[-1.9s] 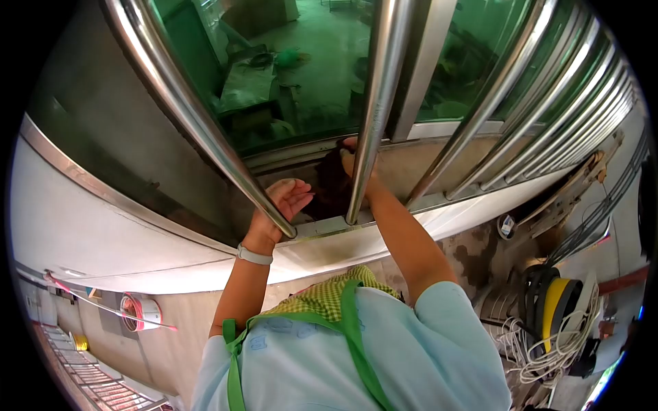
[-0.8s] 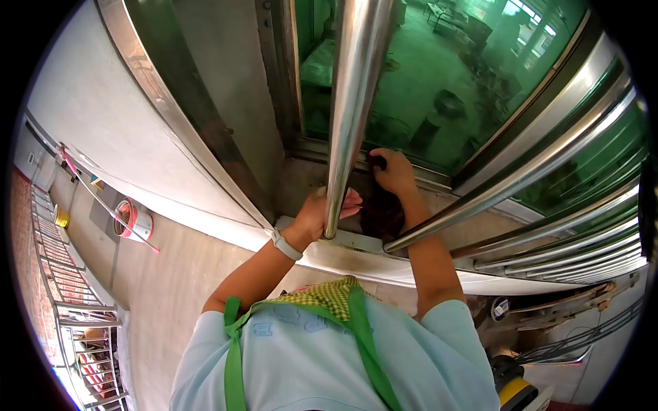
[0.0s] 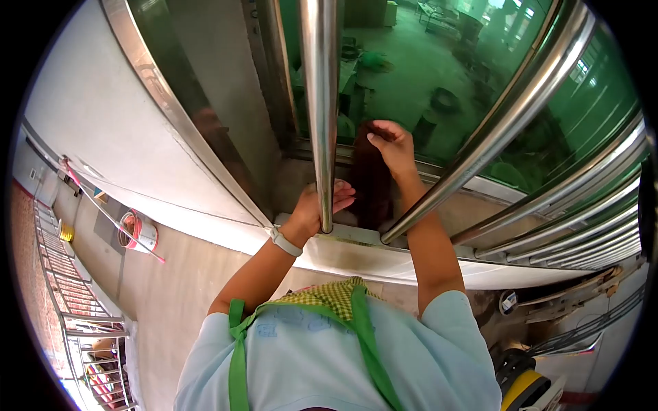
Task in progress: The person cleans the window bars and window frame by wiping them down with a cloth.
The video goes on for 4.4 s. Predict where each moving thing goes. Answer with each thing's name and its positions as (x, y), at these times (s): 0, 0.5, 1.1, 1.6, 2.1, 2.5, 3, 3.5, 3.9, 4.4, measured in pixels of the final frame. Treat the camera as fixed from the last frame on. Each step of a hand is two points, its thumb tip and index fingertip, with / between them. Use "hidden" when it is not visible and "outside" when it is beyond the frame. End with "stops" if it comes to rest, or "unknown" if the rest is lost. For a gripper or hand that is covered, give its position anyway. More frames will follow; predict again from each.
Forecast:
dark brown cloth: (371, 177) (359, 201) (381, 194) (384, 193) (412, 211) (497, 291) (475, 322) (471, 331) (455, 342) (398, 350)
left hand: (338, 182)/(343, 181) (320, 180)/(331, 181) (341, 174)/(350, 178) (334, 176)/(345, 178) (325, 242)/(327, 233) (398, 305)/(416, 282) (429, 306)/(436, 300) (484, 310)/(493, 310) (461, 334)/(472, 335) (404, 339)/(414, 331)
right hand: (365, 137)/(367, 125) (317, 160)/(303, 145) (416, 165)/(416, 160) (421, 156)/(422, 159) (455, 217)/(463, 201) (529, 299)/(545, 286) (501, 329)/(505, 331) (450, 366)/(450, 366) (448, 355)/(465, 345) (405, 350)/(410, 346)

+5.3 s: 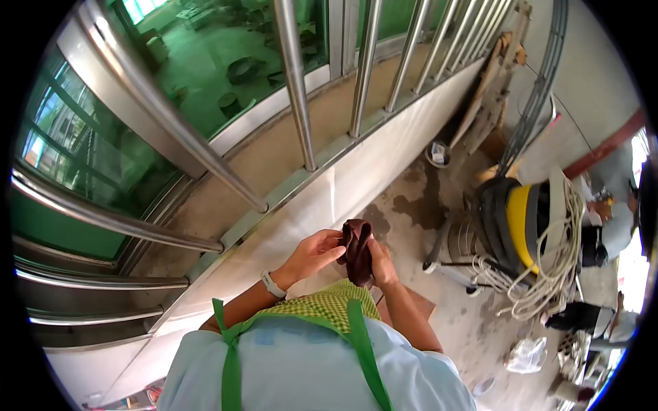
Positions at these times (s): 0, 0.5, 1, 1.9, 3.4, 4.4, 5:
dark brown cloth: (357, 250) (371, 210) (393, 193) (369, 109) (370, 112) (392, 127) (392, 109)
green glass sliding window pane: (216, 64) (216, 64) (216, 64) (216, 64) (203, 70) (171, 113) (103, 153)
left hand: (342, 247)/(344, 235) (357, 209)/(355, 206) (339, 207)/(342, 203) (221, 199)/(221, 196) (163, 144)/(157, 144) (115, 194)/(109, 197) (198, 124)/(203, 124)
right hand: (374, 233)/(356, 242) (375, 198)/(371, 182) (410, 173)/(395, 168) (361, 74)/(350, 79) (366, 77)/(347, 79) (387, 98)/(375, 104) (387, 81)/(374, 89)

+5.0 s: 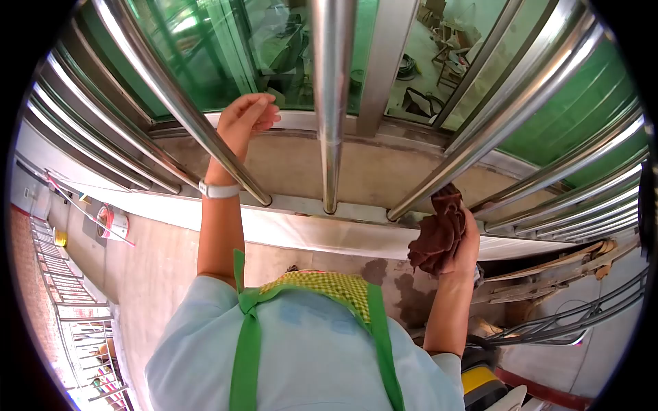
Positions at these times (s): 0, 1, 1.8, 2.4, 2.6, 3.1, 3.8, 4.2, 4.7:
dark brown cloth: (439, 232) (393, 140) (318, 124) (318, 111) (333, 98) hidden hidden (308, 120) (312, 127)
left hand: (262, 96)/(272, 97) (222, 128)/(223, 122) (225, 131)/(225, 124) (222, 131)/(222, 123) (224, 132)/(223, 121) (222, 132)/(219, 122) (233, 132)/(227, 122) (230, 131)/(225, 126) (222, 131)/(222, 121)
right hand: (461, 204)/(444, 199) (392, 104)/(389, 109) (301, 94)/(298, 106) (308, 84)/(306, 87) (314, 82)/(313, 78) (292, 127)/(291, 122) (383, 119)/(386, 120) (299, 107)/(292, 102) (322, 124)/(313, 114)

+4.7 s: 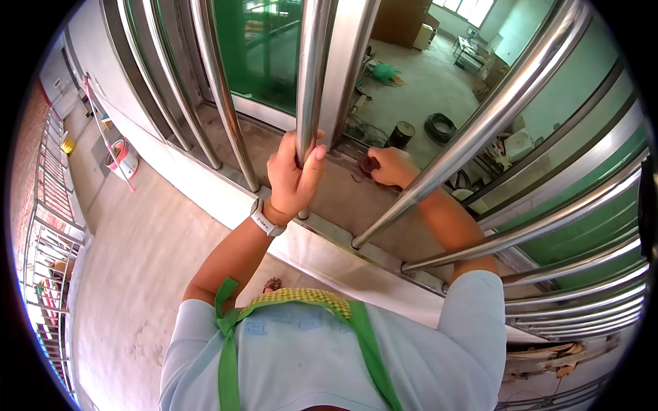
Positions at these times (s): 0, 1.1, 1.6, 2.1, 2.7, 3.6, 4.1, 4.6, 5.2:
dark brown cloth: (368, 166) (338, 171) (425, 220) (368, 184) (347, 173) (442, 226) (425, 223) (440, 235) (419, 216)
right hand: (377, 167)/(373, 156) (348, 163)/(349, 159) (417, 201)/(418, 195) (372, 177)/(372, 173) (355, 177)/(359, 169) (458, 223)/(463, 225) (440, 209)/(445, 212) (454, 207)/(458, 208) (424, 189)/(432, 192)

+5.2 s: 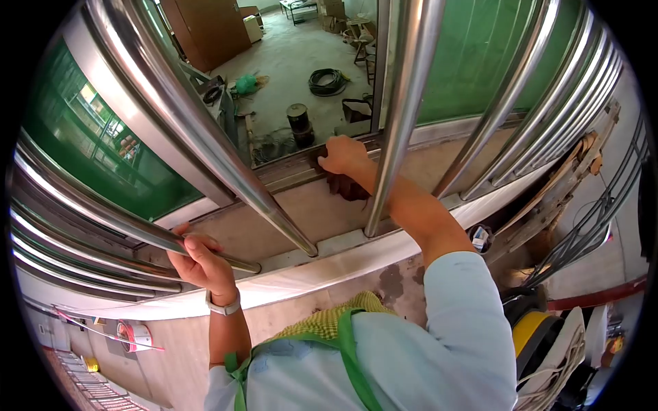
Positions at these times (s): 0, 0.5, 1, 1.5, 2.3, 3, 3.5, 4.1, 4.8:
dark brown cloth: (342, 180) (390, 156) (328, 180) (317, 184) (334, 181) (244, 198) (311, 186) (387, 165) (342, 165)
right hand: (323, 157)/(334, 152) (365, 144)/(365, 138) (316, 144)/(315, 146) (303, 171)/(308, 163) (313, 163)/(316, 156) (248, 199)/(234, 191) (274, 186)/(271, 178) (371, 140)/(371, 132) (340, 136)/(343, 138)

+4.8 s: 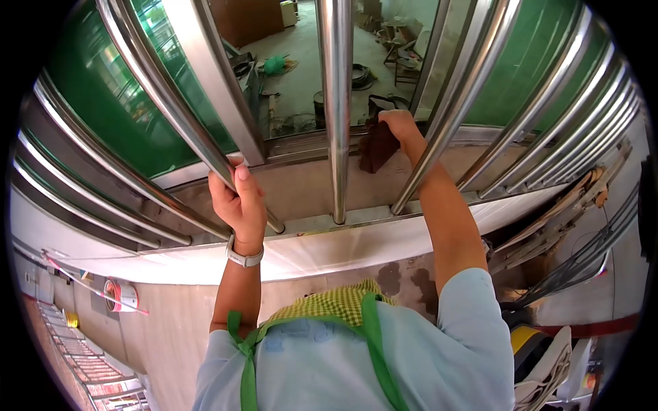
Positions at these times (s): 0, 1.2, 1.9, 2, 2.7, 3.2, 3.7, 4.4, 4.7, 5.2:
dark brown cloth: (377, 146) (499, 290) (481, 270) (477, 271) (512, 259) (517, 228) (545, 199) (460, 137) (427, 145) (415, 160)
left hand: (241, 165)/(240, 162) (322, 243)/(323, 228) (480, 254)/(486, 248) (486, 254)/(492, 244) (435, 259)/(440, 250) (411, 232)/(415, 226) (428, 189)/(421, 169) (474, 182)/(468, 169) stops
right hand: (380, 119)/(382, 122) (530, 279)/(522, 265) (481, 300)/(482, 281) (467, 309)/(468, 298) (532, 272)/(527, 245) (529, 214)/(524, 201) (559, 172)/(544, 164) (448, 132)/(449, 123) (435, 152)/(431, 137) (399, 142)/(400, 140)

